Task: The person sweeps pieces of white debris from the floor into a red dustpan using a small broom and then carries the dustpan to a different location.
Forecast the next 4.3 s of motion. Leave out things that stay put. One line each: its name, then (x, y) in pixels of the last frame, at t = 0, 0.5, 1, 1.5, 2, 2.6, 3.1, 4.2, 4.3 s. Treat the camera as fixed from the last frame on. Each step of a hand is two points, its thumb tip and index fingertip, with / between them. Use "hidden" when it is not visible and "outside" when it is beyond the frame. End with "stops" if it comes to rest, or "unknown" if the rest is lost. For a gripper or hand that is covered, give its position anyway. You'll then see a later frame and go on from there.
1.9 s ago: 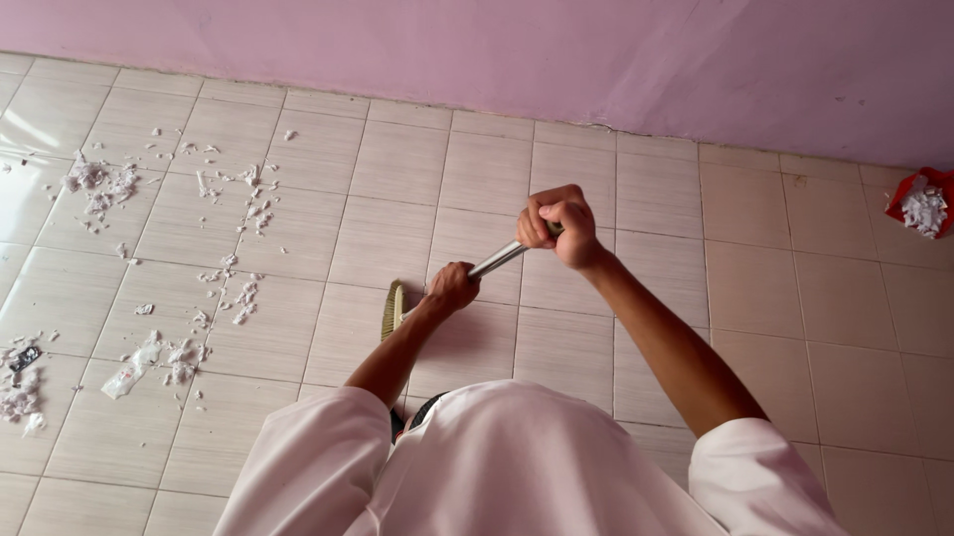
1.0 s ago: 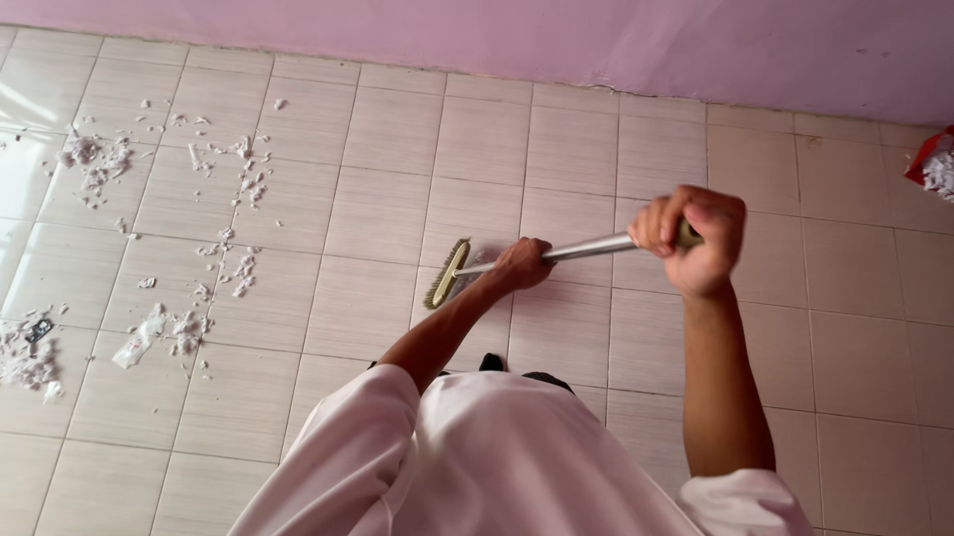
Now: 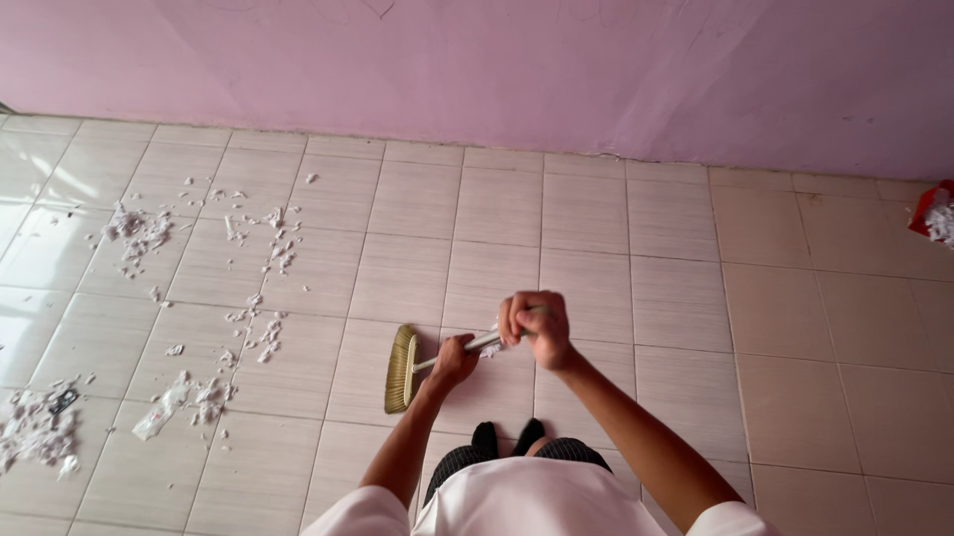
broom with metal handle and olive head: (465, 347) (494, 342) (572, 323) (685, 297) (704, 297) (593, 309) (577, 317) (624, 291) (635, 282)
small clump of white paper scraps: (489, 351) (489, 351) (489, 351) (551, 330) (632, 302) (603, 304) stops
left hand: (477, 345)/(475, 347) (492, 342)/(492, 346) (560, 323)/(560, 329) (665, 296)/(662, 302) (690, 295)/(677, 304) (591, 305)/(582, 314) (575, 313)/(572, 316) (603, 291)/(599, 296) (615, 286)/(610, 290)
right hand: (522, 313)/(525, 332) (568, 314)/(572, 333) (689, 279)/(692, 299) (851, 238)/(848, 264) (927, 228)/(911, 254) (719, 259)/(721, 280) (665, 272)/(671, 291) (746, 227)/(754, 250) (767, 218)/(774, 242)

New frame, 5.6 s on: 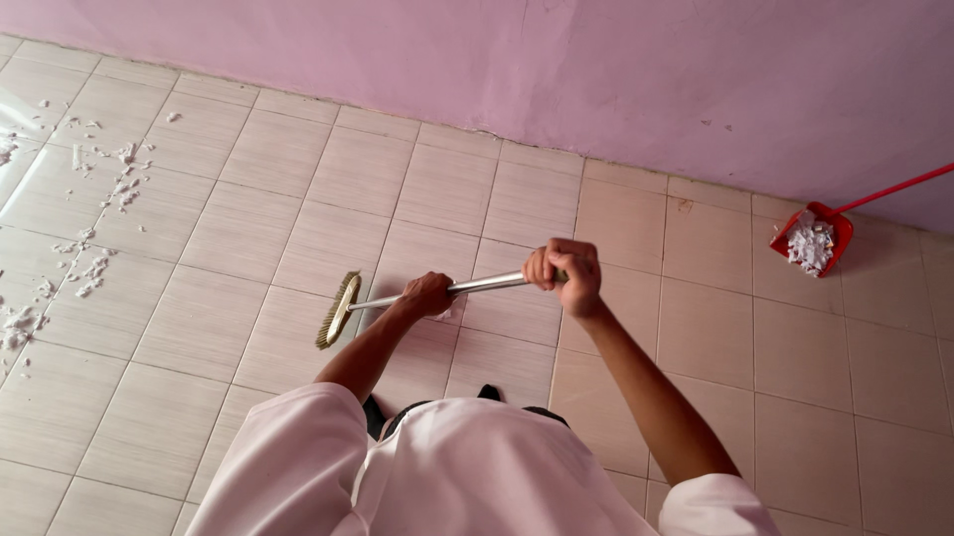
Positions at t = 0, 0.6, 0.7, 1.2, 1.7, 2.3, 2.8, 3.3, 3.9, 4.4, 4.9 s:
broom with metal handle and olive head: (447, 290) (495, 298) (520, 295) (533, 297) (474, 314) (444, 341) (466, 342) (551, 341) (693, 327) (628, 341) (550, 350)
small clump of white paper scraps: (444, 313) (444, 313) (448, 310) (463, 299) (477, 316) (477, 316) (477, 316) (486, 328) (584, 316) (541, 324) (541, 324)
left hand: (459, 291)/(449, 301) (504, 299)/(501, 305) (528, 296)/(526, 300) (548, 303)/(531, 308) (488, 313)/(475, 320) (455, 339)/(451, 344) (461, 343)/(462, 346) (541, 336)/(536, 337) (684, 330)/(672, 332) (617, 344)/(599, 349) (542, 344)/(533, 348)
right hand: (554, 256)/(556, 277) (599, 255)/(604, 280) (626, 248)/(633, 274) (678, 262)/(681, 285) (602, 281)/(598, 294) (499, 323)/(513, 334) (539, 319)/(555, 335) (665, 317)/(673, 334) (872, 292)/(875, 315) (815, 318)/(810, 331) (694, 320)/(676, 344)

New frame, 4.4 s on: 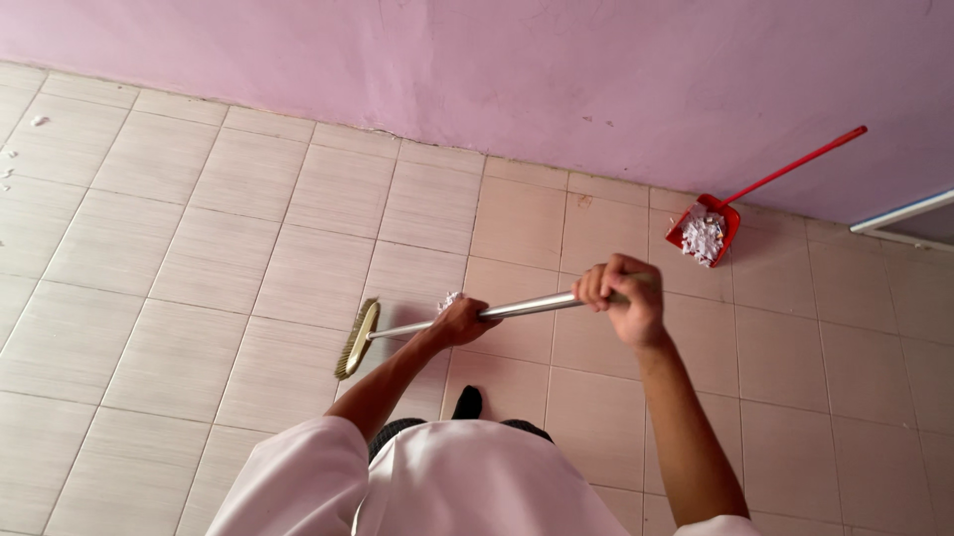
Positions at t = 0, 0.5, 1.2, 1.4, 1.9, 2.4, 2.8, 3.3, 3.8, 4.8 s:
broom with metal handle and olive head: (481, 314) (405, 325) (355, 357) (348, 371) (428, 367) (564, 347) (636, 340) (563, 333) (462, 342) (427, 334)
small clump of white paper scraps: (449, 302) (449, 302) (449, 302) (449, 302) (449, 302) (494, 313) (550, 326) (544, 337) (531, 358) (531, 358)
left hand: (497, 320)/(481, 325) (428, 323)/(421, 328) (386, 350)/(383, 353) (380, 363)/(378, 361) (438, 358)/(434, 361) (558, 344)/(548, 348) (632, 338)/(614, 343) (563, 334)/(546, 332) (472, 337)/(464, 338) (440, 328)/(432, 327)
right hand: (615, 279)/(614, 293) (485, 283)/(480, 309) (377, 333)/(390, 352) (365, 362)/(382, 378) (517, 358)/(519, 373) (712, 332)/(705, 349) (825, 331)/(813, 346) (749, 322)/(733, 336) (553, 318)/(550, 339) (453, 322)/(462, 337)

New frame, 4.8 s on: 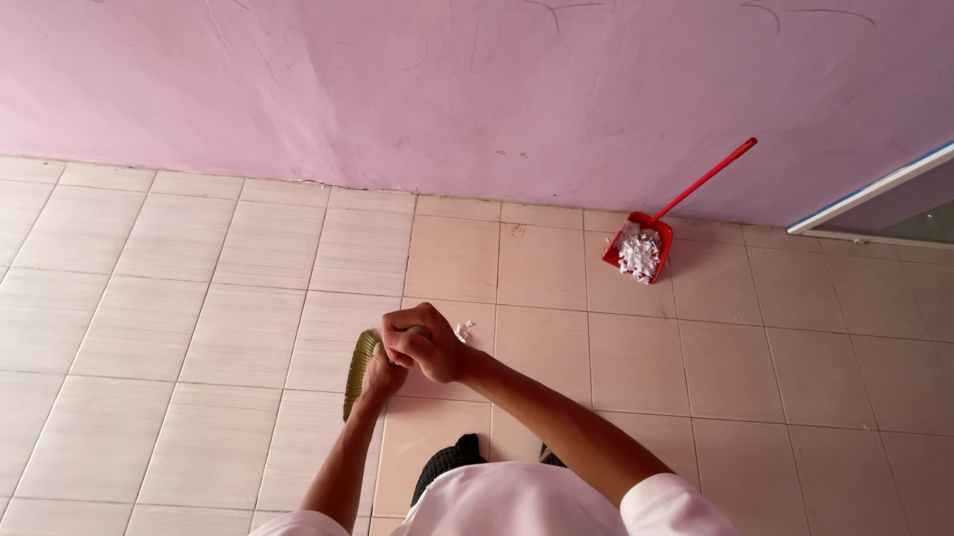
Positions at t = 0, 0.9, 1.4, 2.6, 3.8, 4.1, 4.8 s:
broom with metal handle and olive head: (386, 357) (476, 343) (573, 323) (529, 402) (510, 403) (543, 363) (637, 289)
left hand: (408, 350)/(401, 350) (477, 337)/(471, 340) (567, 318)/(562, 321) (526, 385)/(516, 394) (507, 387)/(499, 399) (537, 354)/(531, 363) (630, 279)/(626, 275)
right hand: (392, 340)/(405, 354) (574, 310)/(578, 325) (698, 276)/(700, 292) (650, 344)/(651, 356) (595, 343)/(605, 358) (655, 295)/(661, 312) (774, 202)/(775, 230)

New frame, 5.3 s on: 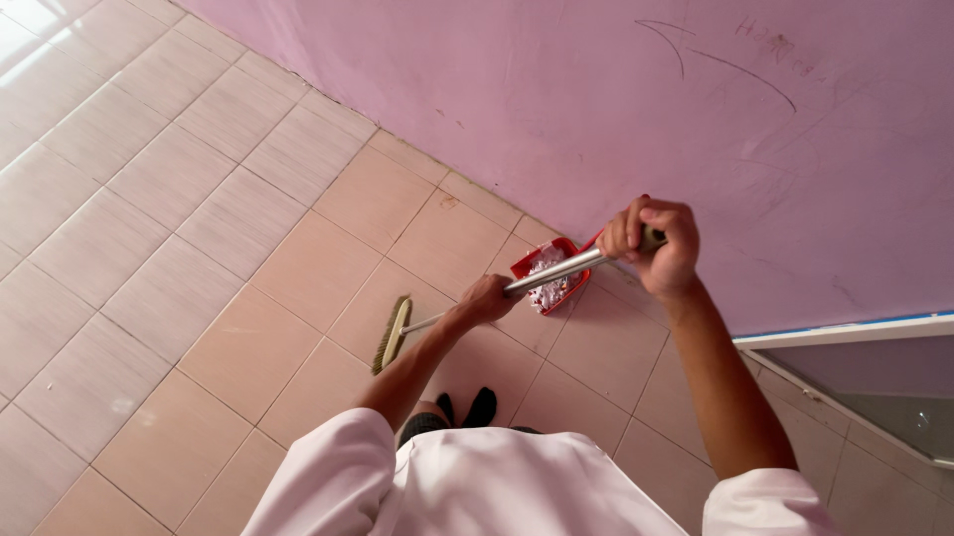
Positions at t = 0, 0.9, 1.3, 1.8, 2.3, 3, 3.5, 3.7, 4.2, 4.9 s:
broom with metal handle and olive head: (505, 290) (444, 305) (461, 282) (528, 239) (564, 218) (465, 259) (416, 277) (415, 279) (457, 266) (530, 243)
left hand: (524, 293)/(514, 299) (465, 301)/(456, 309) (471, 278)/(468, 284) (534, 236)/(532, 243) (570, 212)/(564, 223) (478, 256)/(472, 262) (431, 272)/(429, 275) (429, 270)/(425, 277) (463, 258)/(459, 265) (518, 232)/(517, 239)
right hand: (650, 215)/(643, 242) (521, 249)/(527, 265) (555, 219)/(559, 236) (635, 160)/(643, 179) (676, 130)/(685, 156) (579, 184)/(582, 208) (489, 191)/(488, 221) (468, 200)/(474, 229) (526, 191)/(529, 221) (635, 170)/(639, 194)

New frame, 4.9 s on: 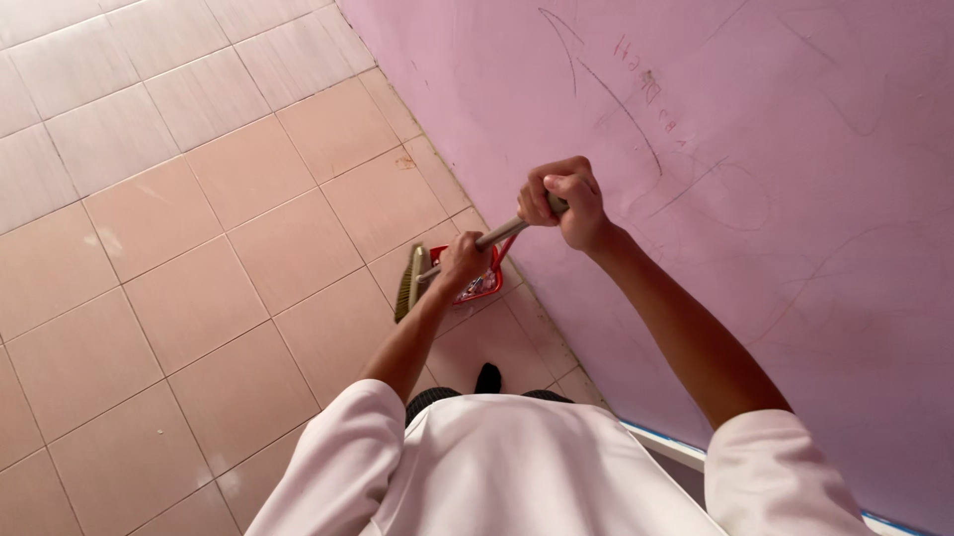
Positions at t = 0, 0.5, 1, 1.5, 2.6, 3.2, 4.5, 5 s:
broom with metal handle and olive head: (479, 244) (512, 248) (460, 237) (444, 214) (405, 236) (293, 292) (60, 253) outside
left hand: (488, 241)/(487, 248) (527, 235)/(521, 246) (485, 226)/(477, 239) (464, 213)/(458, 227) (426, 236)/(428, 241) (334, 278)/(325, 297) (140, 258)/(147, 273) (70, 227)/(79, 240)
right hand: (552, 184)/(558, 212) (599, 182)/(605, 216) (535, 167)/(535, 207) (530, 142)/(526, 175) (498, 148)/(501, 183) (337, 167)/(365, 198) (9, 95)/(73, 109) outside

